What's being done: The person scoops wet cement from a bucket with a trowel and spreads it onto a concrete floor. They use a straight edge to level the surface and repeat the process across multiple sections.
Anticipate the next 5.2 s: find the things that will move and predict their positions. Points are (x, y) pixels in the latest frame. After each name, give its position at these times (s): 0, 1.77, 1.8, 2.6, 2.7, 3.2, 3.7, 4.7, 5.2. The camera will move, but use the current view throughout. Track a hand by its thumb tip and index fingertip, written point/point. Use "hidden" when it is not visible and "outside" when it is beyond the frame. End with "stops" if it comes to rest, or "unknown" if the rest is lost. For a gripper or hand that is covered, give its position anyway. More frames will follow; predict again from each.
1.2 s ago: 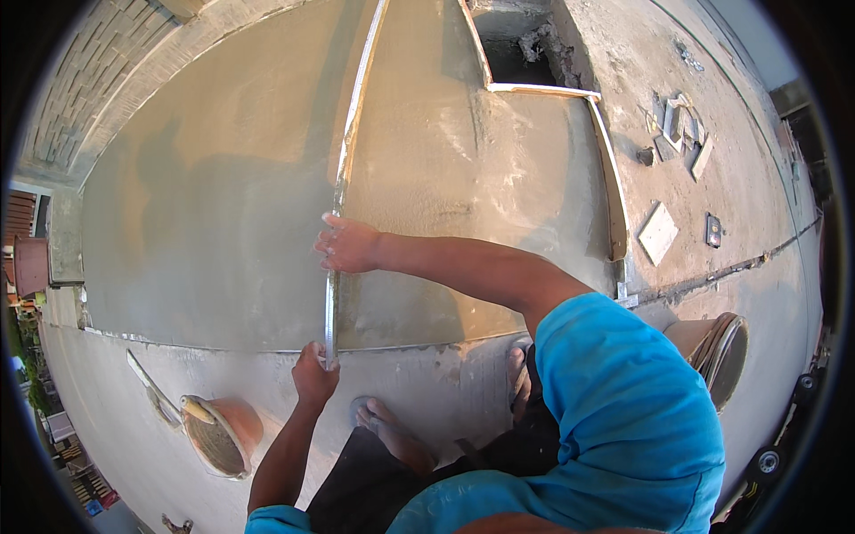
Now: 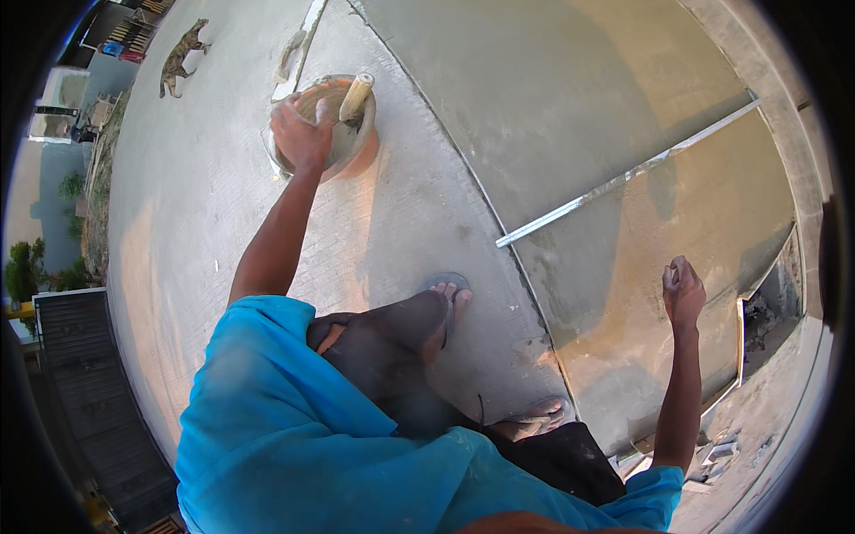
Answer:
cement-stained orange and white bucket: (330, 128) (420, 200) (430, 197) (535, 165) (548, 175) (667, 272) (672, 306) (680, 319) (682, 338)
wooden-handled trowel: (351, 111) (468, 195) (469, 197) (544, 192) (533, 197) (605, 284) (629, 314) (632, 319) (614, 336)
left hand: (327, 110)/(299, 108) (367, 203)/(363, 167) (375, 198)/(372, 161) (472, 149)/(473, 109) (491, 151)/(494, 113) (634, 207)/(663, 179) (641, 271)/(666, 236) (643, 299)/(669, 275) (651, 303)/(671, 272)
right hand: (664, 268)/(672, 263) (481, 238)/(488, 213) (478, 243)/(486, 217) (543, 251)/(556, 235) (544, 264)/(557, 247) (624, 324)/(604, 316) (618, 373)/(632, 357) (618, 375)/(627, 365) (627, 376)/(611, 374)

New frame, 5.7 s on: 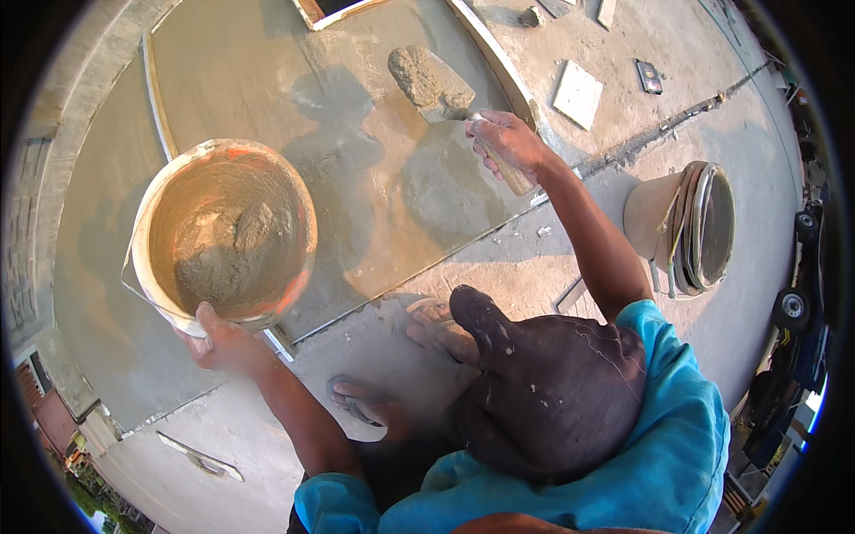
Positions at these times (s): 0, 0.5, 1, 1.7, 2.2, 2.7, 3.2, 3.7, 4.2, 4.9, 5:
cement-stained orange and white bucket: (224, 238) (231, 249) (230, 247) (234, 247) (256, 226) (265, 224) (267, 223) (262, 219) (265, 218) (215, 247) (220, 247)
wooden-handled trowel: (462, 112) (469, 27) (454, 27) (402, 82) (304, 217) (318, 238) (305, 237) (332, 216) (364, 249) (438, 46) (451, 38)
left hand: (205, 306)/(181, 296) (210, 319)/(186, 312) (211, 319)/(187, 310) (216, 314)/(191, 309) (233, 298)/(194, 296) (245, 299)/(207, 296) (241, 295)/(195, 289) (242, 299)/(204, 292) (237, 293)/(211, 286) (202, 319)/(181, 315) (204, 321)/(186, 317)
right hand: (471, 124)/(468, 138) (455, 49)/(476, 36) (448, 51)/(463, 40) (414, 127)/(422, 96) (343, 260)/(330, 232) (339, 259)/(342, 254) (351, 266)/(336, 247) (359, 260)/(354, 236) (392, 259)/(404, 267) (433, 68)/(449, 61) (439, 63)/(458, 53)

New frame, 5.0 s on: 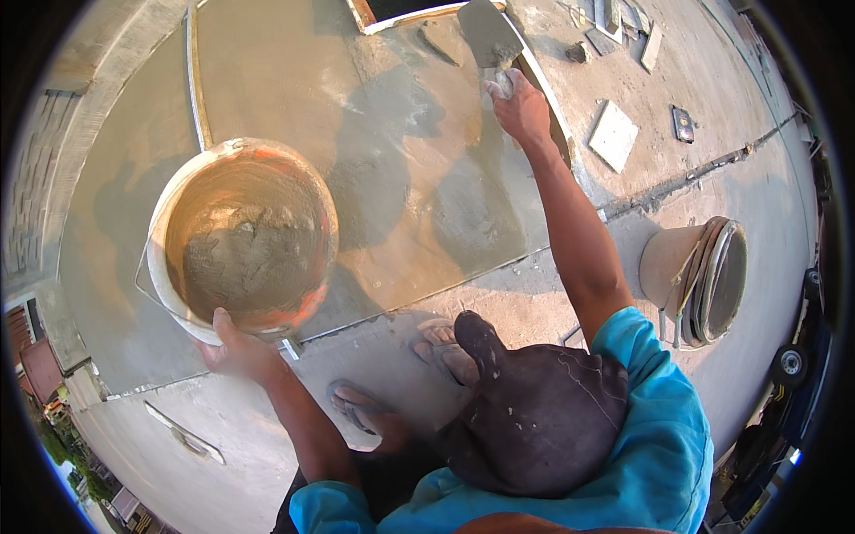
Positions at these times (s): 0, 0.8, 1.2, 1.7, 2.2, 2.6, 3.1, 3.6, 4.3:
cement-stained orange and white bucket: (243, 240) (288, 220) (287, 217) (292, 214) (328, 210) (257, 222) (236, 244) stops
wooden-handled trowel: (498, 63) (336, 212) (371, 183) (392, 163) (369, 252) (431, 144) (469, 59) (480, 59) (489, 59)
left hand: (217, 312)/(199, 305) (291, 293)/(269, 250) (293, 292)/(278, 253) (311, 276)/(294, 256) (294, 282)/(271, 256) (236, 298)/(220, 285) (219, 317)/(203, 308) (214, 316)/(203, 307) (210, 317)/(203, 310)
right hand: (484, 87)/(503, 79) (390, 253)/(359, 225) (392, 237)/(385, 200) (420, 212)/(412, 181) (387, 260)/(395, 268) (456, 158)/(447, 165) (465, 86)/(477, 71) (479, 77)/(487, 67) (489, 68)/(492, 75)

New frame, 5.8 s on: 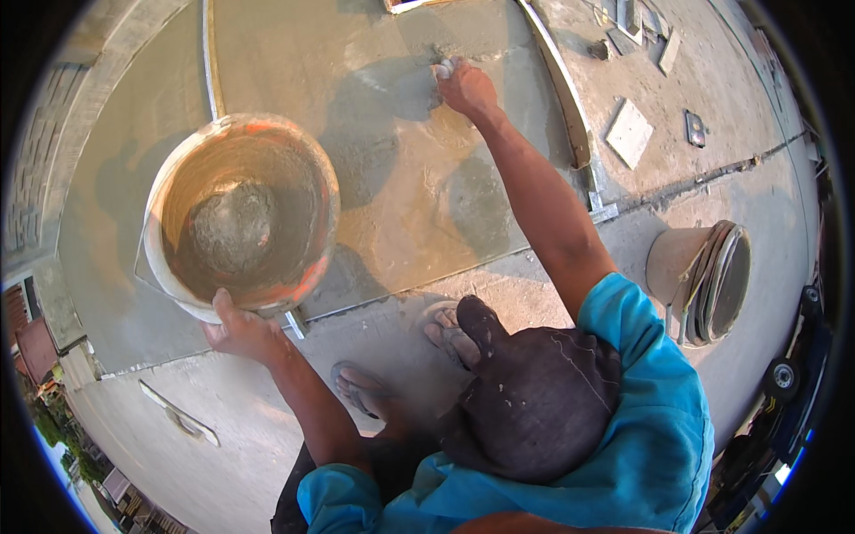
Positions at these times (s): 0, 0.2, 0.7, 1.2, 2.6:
cement-stained orange and white bucket: (240, 218) (243, 215) (242, 220) (244, 216) (223, 238)
wooden-handled trowel: (438, 59) (439, 61) (498, 48) (522, 43) (490, 51)
left hand: (222, 290)/(206, 282) (221, 290)/(206, 281) (220, 292)/(205, 285) (235, 283)/(212, 269) (211, 308)/(193, 301)
right hand: (437, 69)/(454, 66) (440, 71)/(453, 66) (500, 57)/(507, 61) (528, 44)/(528, 55) (491, 58)/(495, 67)

